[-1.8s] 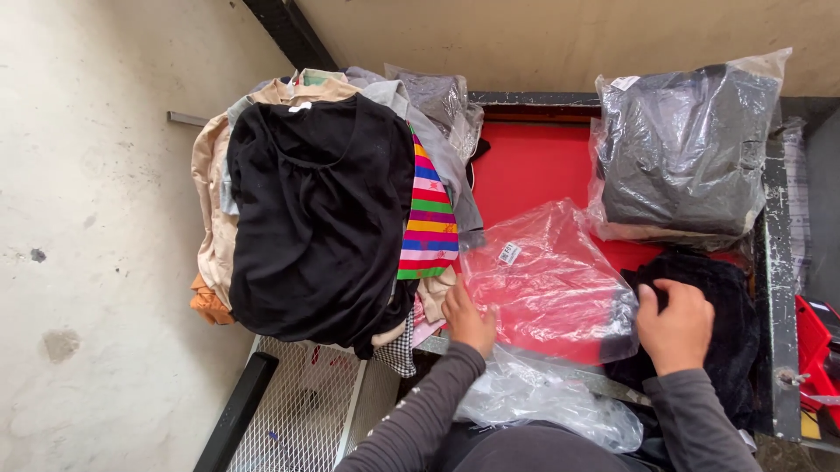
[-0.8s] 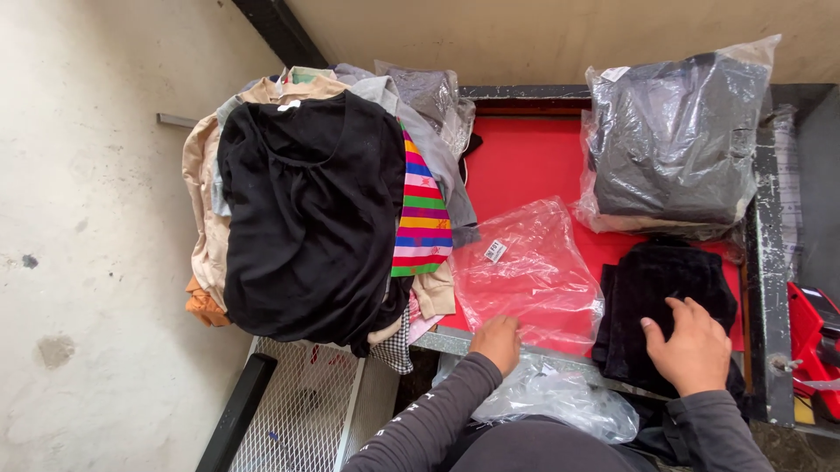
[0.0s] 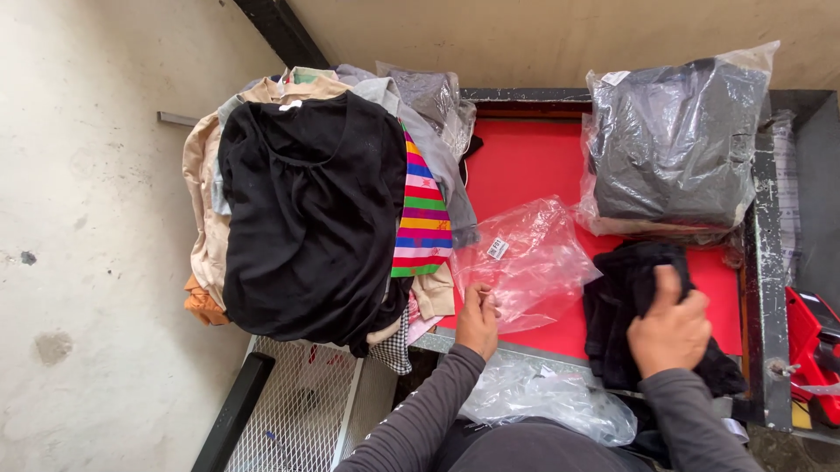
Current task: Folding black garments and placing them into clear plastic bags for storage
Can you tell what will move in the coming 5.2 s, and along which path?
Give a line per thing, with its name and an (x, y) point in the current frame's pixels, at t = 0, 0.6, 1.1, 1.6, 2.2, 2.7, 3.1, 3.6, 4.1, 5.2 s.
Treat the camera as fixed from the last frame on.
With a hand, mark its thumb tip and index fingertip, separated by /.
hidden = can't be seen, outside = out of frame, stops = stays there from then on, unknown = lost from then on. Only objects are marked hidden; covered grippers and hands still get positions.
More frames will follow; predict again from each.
clear plastic bag with label: (525, 262) (524, 257) (523, 255) (519, 250) (535, 257) (536, 252) (545, 252) (544, 251) (552, 268) (540, 286)
folded black velvety garment: (652, 315) (645, 305) (610, 315) (584, 323) (574, 309) (550, 314) (550, 302) (556, 302) (556, 295) (539, 286)
left hand: (487, 298)/(489, 292) (499, 310)/(495, 275) (524, 317)/(517, 275) (523, 319)/(532, 292) (534, 340)/(553, 326) (500, 327)/(498, 302) (516, 328)/(496, 296) (517, 321)/(504, 301) (522, 327)/(514, 309) (510, 347)/(492, 301)
right hand: (647, 318)/(668, 270) (606, 316)/(646, 273) (604, 355)/(637, 297) (559, 345)/(551, 295) (554, 330)/(569, 291) (568, 316)/(573, 284) (575, 330)/(577, 279) (587, 332)/(603, 292) (596, 316)/(606, 332) (586, 359)/(602, 316)

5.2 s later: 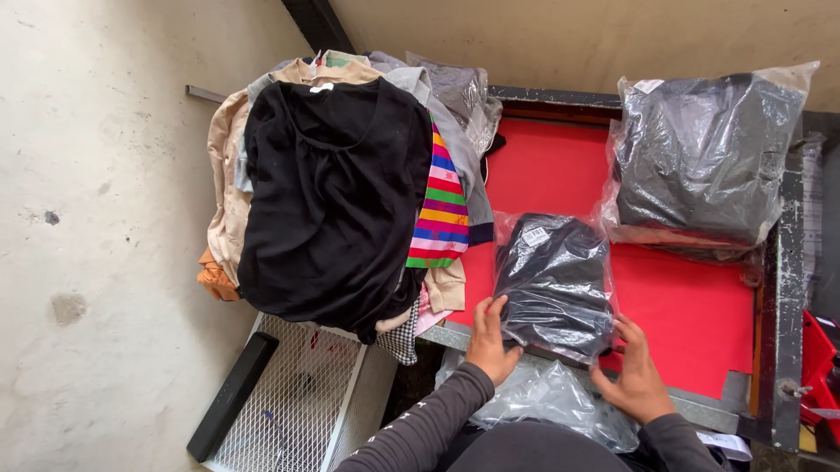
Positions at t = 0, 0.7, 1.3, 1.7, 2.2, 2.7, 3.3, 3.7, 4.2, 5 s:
clear plastic bag with label: (554, 288) (560, 301) (559, 292) (560, 289) (567, 286) (613, 299) (554, 286) (554, 282) (550, 278) (550, 276)
folded black velvety garment: (554, 288) (559, 300) (557, 294) (559, 290) (565, 284) (611, 301) (556, 284) (556, 281) (550, 275) (551, 271)
left hand: (518, 347)/(504, 299) (490, 377)/(512, 346) (545, 357)/(542, 299) (551, 353)/(546, 297) (533, 374)/(540, 313) (574, 384)/(571, 320) (494, 313)/(493, 294) (529, 325)/(512, 301) (493, 309)/(495, 300) (480, 315)/(470, 295)
right hand: (594, 364)/(614, 323) (630, 399)/(622, 375) (543, 356)/(571, 296) (547, 293)/(570, 263) (567, 342)/(592, 290) (622, 318)/(622, 303) (585, 355)/(599, 318) (584, 348)/(597, 313) (586, 348)/(583, 330) (633, 351)/(645, 331)

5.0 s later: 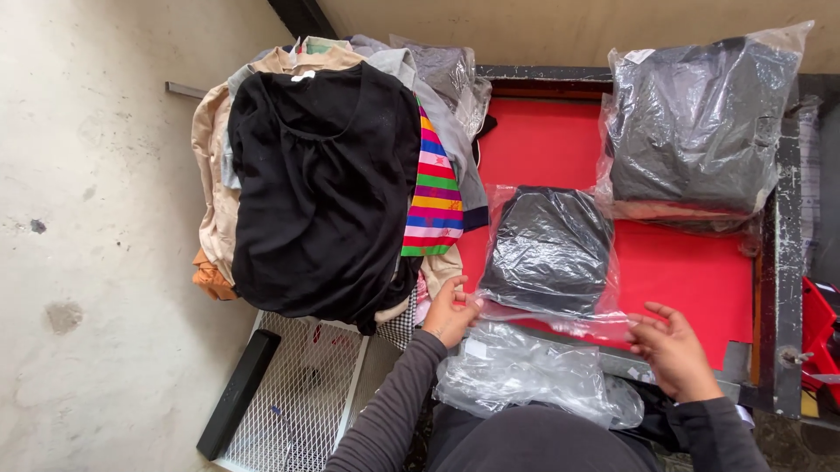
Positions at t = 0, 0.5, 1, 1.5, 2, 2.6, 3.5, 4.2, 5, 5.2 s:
clear plastic bag with label: (549, 257) (548, 257) (546, 264) (553, 274) (694, 241) (579, 257) (582, 262) (579, 275) (698, 121) (695, 125)
folded black velvety garment: (549, 252) (549, 253) (547, 262) (555, 274) (694, 242) (579, 260) (582, 264) (579, 276) (697, 124) (695, 128)
left hand: (480, 300)/(469, 280) (489, 314)/(502, 294) (488, 283)/(485, 294) (500, 289)/(493, 297) (520, 312)/(512, 303) (572, 291)/(554, 254) (581, 319)/(566, 262) (536, 314)/(522, 296) (632, 179)/(635, 151) (619, 212)/(623, 177)
right hand: (634, 327)/(646, 307) (603, 334)/(598, 323) (609, 308)/(614, 327) (601, 289)/(592, 296) (626, 282)/(670, 294) (607, 284)/(611, 258) (580, 286)/(599, 257) (616, 310)/(632, 303) (724, 143)/(769, 88) (665, 160)/(683, 128)

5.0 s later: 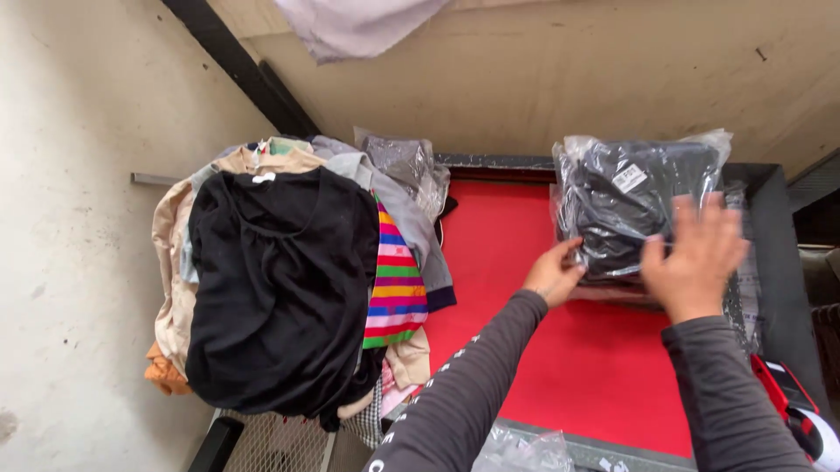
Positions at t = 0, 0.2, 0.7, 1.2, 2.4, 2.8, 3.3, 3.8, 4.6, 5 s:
black scoop-neck blouse: (282, 291) (282, 291) (282, 291) (282, 291) (335, 364) (454, 392) (588, 366) (537, 364) (522, 379) (540, 398)
left hand: (582, 268)/(582, 239) (572, 302)/(573, 267) (493, 430)/(485, 398) (372, 326)/(327, 314) (349, 327)/(322, 297) (390, 351)/(398, 340) (494, 261)/(491, 250) (449, 341)/(446, 321) (459, 325)/(445, 314) (420, 311)/(422, 309)
right hand: (656, 242)/(685, 197) (608, 252)/(621, 222) (597, 279)/(625, 243) (520, 440)/(521, 426) (419, 342)/(420, 332) (602, 363)/(624, 348) outside (560, 389)/(551, 370) (565, 338)/(578, 304) (659, 355)/(682, 360)

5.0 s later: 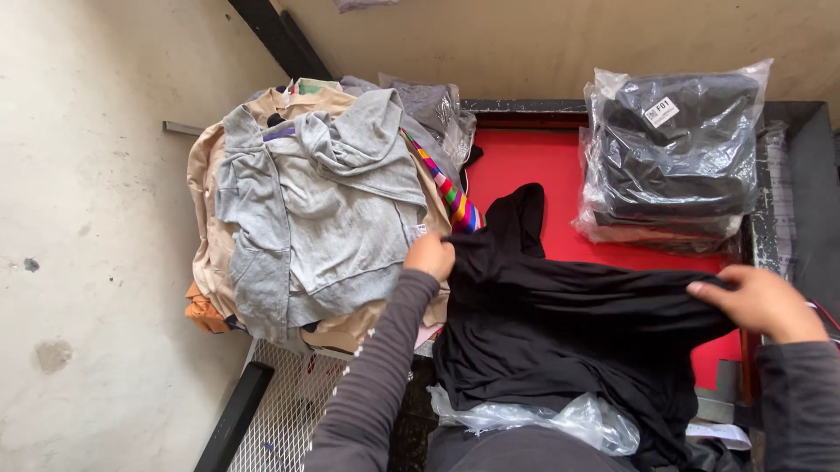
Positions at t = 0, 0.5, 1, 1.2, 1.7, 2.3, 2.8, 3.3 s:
black scoop-neck blouse: (564, 328) (585, 307) (583, 312) (591, 315) (582, 308) (583, 312) (585, 298) (581, 294)
left hand: (446, 249)/(447, 249) (512, 349)/(506, 334) (516, 298)/(520, 277) (492, 264)/(478, 239) (463, 381)/(475, 356) (466, 373)/(463, 369) (475, 288)/(469, 285) (460, 304)/(461, 290)
right hand: (687, 285)/(710, 291) (608, 338)/(634, 318) (605, 330)/(634, 299) (596, 343)/(622, 314) (672, 400)/(677, 375) (667, 396)/(670, 385) (655, 339)/(668, 337) (645, 305)/(651, 303)

